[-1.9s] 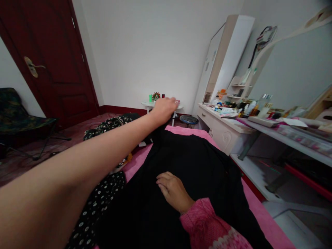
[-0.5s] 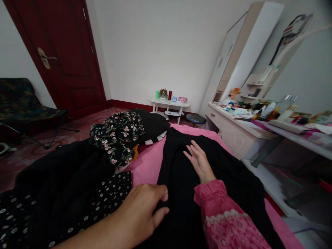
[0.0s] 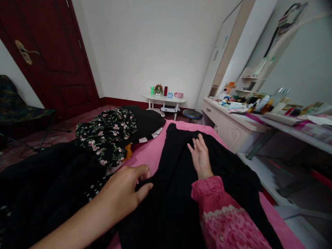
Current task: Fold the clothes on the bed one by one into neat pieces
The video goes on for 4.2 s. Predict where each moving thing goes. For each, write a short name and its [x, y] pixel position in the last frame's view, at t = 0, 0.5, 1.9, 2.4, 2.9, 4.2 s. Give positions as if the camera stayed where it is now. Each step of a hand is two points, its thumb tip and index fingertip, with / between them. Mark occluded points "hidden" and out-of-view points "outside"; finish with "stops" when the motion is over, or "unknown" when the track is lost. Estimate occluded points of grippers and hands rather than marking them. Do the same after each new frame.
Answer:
black long-sleeved top: [186, 183] [186, 182] [188, 171] [185, 172] [187, 173] [191, 198]
left hand: [152, 188]/[149, 189] [186, 244]/[182, 246] [171, 160]/[175, 150] [173, 162]/[179, 153] [176, 162]/[181, 154] outside/[173, 235]
right hand: [196, 141]/[199, 134] [195, 143]/[201, 139] [191, 135]/[192, 133] [177, 130]/[182, 128] [176, 134]/[177, 129] [185, 170]/[182, 168]

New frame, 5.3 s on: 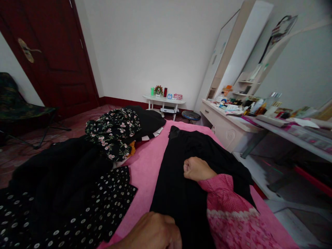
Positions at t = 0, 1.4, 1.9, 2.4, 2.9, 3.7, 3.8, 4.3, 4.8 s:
black long-sleeved top: [192, 187] [192, 169] [187, 171] [194, 175] [195, 178] [198, 184] [199, 184] [199, 185] hidden
left hand: outside [181, 166]/[183, 154] [180, 164]/[179, 152] [174, 161]/[178, 152] [176, 164]/[182, 161] stops
right hand: [189, 174]/[187, 175] [190, 136]/[192, 135] [174, 139]/[176, 135] [193, 198]/[187, 192] unknown

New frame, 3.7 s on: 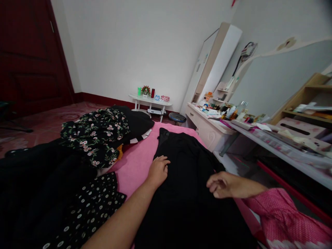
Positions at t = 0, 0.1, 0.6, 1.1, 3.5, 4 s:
black long-sleeved top: [187, 183] [187, 184] [187, 184] hidden [174, 177] [182, 186]
right hand: [217, 192]/[210, 188] [211, 176]/[212, 176] [206, 174]/[212, 177] unknown

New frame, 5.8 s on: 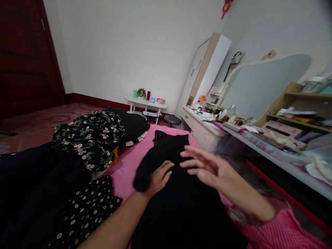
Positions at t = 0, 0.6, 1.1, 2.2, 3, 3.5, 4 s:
black long-sleeved top: [182, 187] [176, 183] [170, 182] [169, 177] [164, 175] [176, 173] [175, 175]
left hand: [170, 172]/[176, 166] [155, 159]/[161, 153] [161, 124]/[165, 124] [166, 163]/[172, 157] [167, 150]/[168, 150] [176, 163]/[177, 155] [177, 162]/[176, 155]
right hand: [197, 166]/[187, 147] [214, 207]/[209, 194] [200, 202]/[192, 187] [184, 173]/[178, 169] [177, 177]/[172, 171] [177, 149]/[172, 148] [173, 141]/[170, 138]

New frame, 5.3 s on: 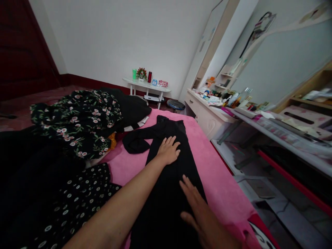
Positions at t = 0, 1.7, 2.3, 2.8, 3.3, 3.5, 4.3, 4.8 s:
black long-sleeved top: [169, 176] [168, 171] [168, 172] [167, 170] [167, 171] [172, 175] [172, 170] [179, 164]
left hand: [179, 151]/[180, 143] [157, 162]/[159, 152] [139, 152]/[140, 152] [129, 157]/[123, 163] [126, 154]/[118, 154] [134, 117]/[123, 120] [175, 154]/[176, 144] [175, 156]/[174, 147]
right hand: [182, 213]/[182, 184] [177, 151]/[175, 145] [176, 152]/[174, 147] [176, 152]/[173, 147] [176, 152]/[173, 147] [176, 152]/[174, 147] [187, 148]/[185, 144] [180, 142]/[179, 142]

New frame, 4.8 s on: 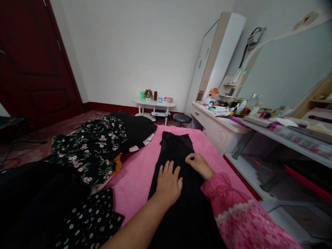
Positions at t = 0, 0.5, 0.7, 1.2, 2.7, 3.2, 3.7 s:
black long-sleeved top: [187, 187] [182, 177] [183, 176] [181, 195] [181, 195] [180, 186] [179, 180]
left hand: [181, 178]/[180, 167] [182, 178]/[178, 164] [182, 179]/[178, 165] [178, 177]/[177, 166] outside unknown
right hand: [187, 160]/[185, 160] [183, 140]/[183, 142] [181, 141]/[180, 139] [168, 151]/[168, 145] outside/[195, 247] unknown

